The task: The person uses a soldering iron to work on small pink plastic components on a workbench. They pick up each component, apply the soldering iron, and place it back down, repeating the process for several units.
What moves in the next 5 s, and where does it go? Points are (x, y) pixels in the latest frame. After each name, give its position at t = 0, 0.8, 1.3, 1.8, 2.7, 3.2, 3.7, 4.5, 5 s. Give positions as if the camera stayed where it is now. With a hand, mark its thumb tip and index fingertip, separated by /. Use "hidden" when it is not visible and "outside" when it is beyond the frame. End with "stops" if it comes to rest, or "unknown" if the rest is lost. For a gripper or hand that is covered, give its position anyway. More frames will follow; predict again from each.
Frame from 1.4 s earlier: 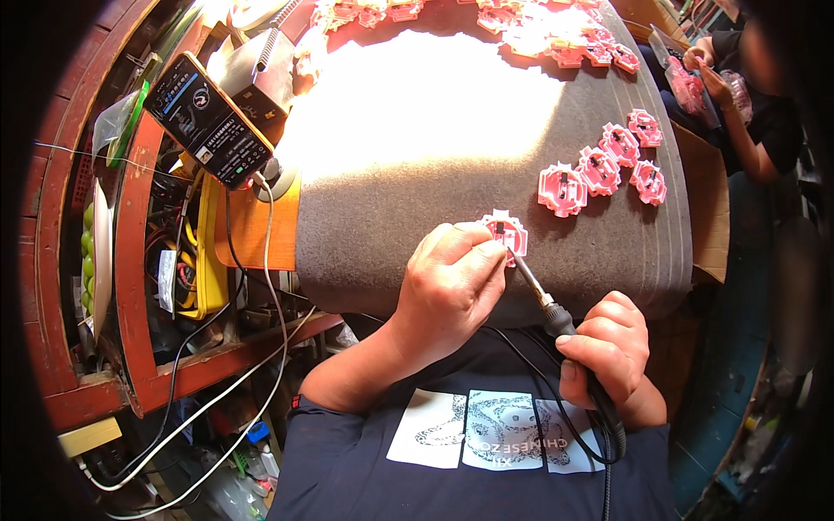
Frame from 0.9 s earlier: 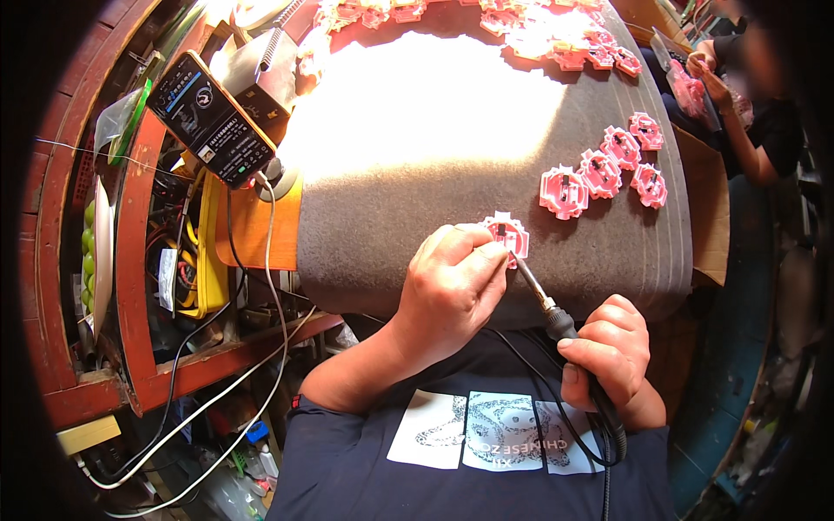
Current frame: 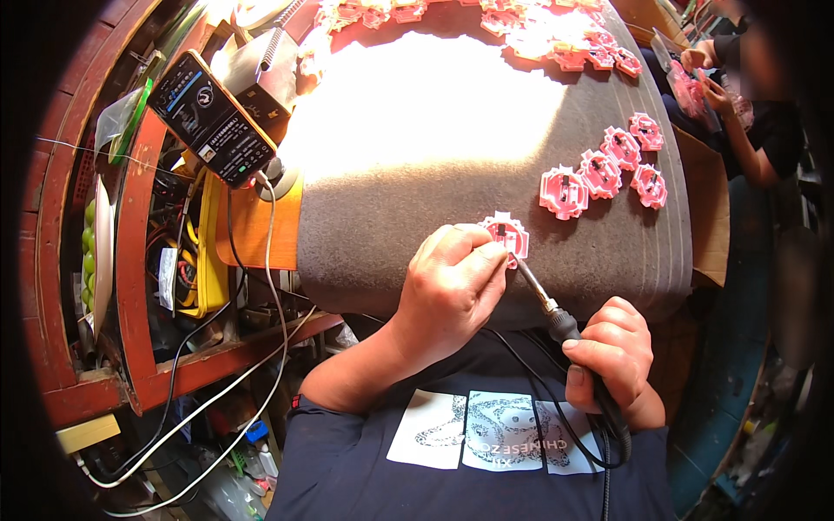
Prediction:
black soldering iron: (563, 327) (594, 274) (597, 286) (596, 287) (597, 294) (563, 275) (378, 209) (388, 221) (401, 223)
left hand: (499, 264)/(504, 253) (499, 265)/(503, 254) (499, 267)/(503, 255) (499, 267)/(503, 255) (495, 265)/(500, 254) (496, 298)/(499, 283) (367, 233)/(409, 239) (384, 245)/(414, 243) (403, 257)/(424, 245)
right hand: (563, 357)/(567, 341) (571, 316)/(588, 299) (576, 331)/(592, 311) (577, 330)/(591, 309) (580, 352)/(603, 315) (530, 329)/(561, 319) (471, 268)/(463, 217) (687, 190)/(701, 165) (662, 142)/(668, 125)

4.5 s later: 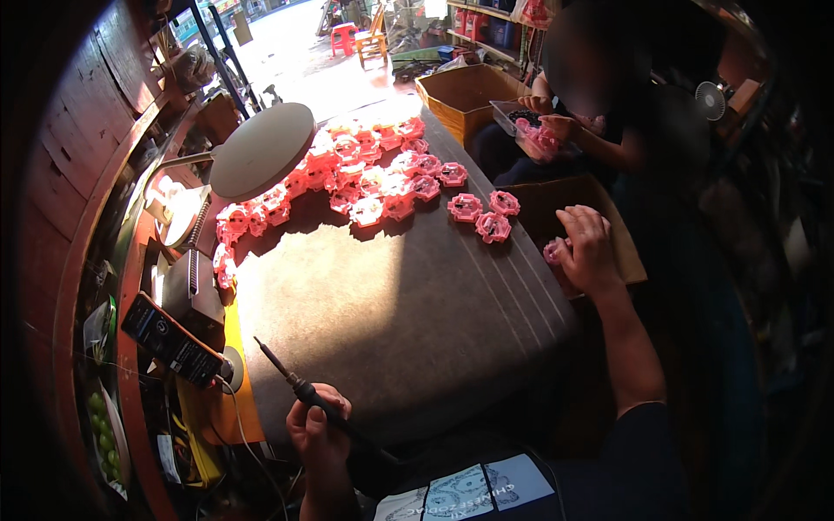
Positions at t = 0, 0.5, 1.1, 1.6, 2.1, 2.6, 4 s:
black soldering iron: (308, 393) (317, 392) (326, 393) (332, 394) (329, 401) (333, 388) (441, 314)
pile of pink plastic components: (388, 186) (388, 186) (379, 190) (361, 244) (361, 244) (336, 262) (330, 318)
pink plastic component: hidden hidden hidden (350, 308) (350, 308) (350, 308) (407, 372)
left hand: (310, 410)/(333, 402) (325, 414)/(340, 401) (343, 409)/(350, 401) (347, 408)/(351, 399) (347, 410)/(351, 406) (354, 405)/(354, 398) (408, 403)/(398, 383)
right hand: (548, 243)/(550, 213) (513, 216)/(511, 199) (393, 194)/(400, 166) (392, 117)/(400, 98) (356, 145)/(366, 139) (334, 215)/(328, 204) (446, 363)/(439, 333)

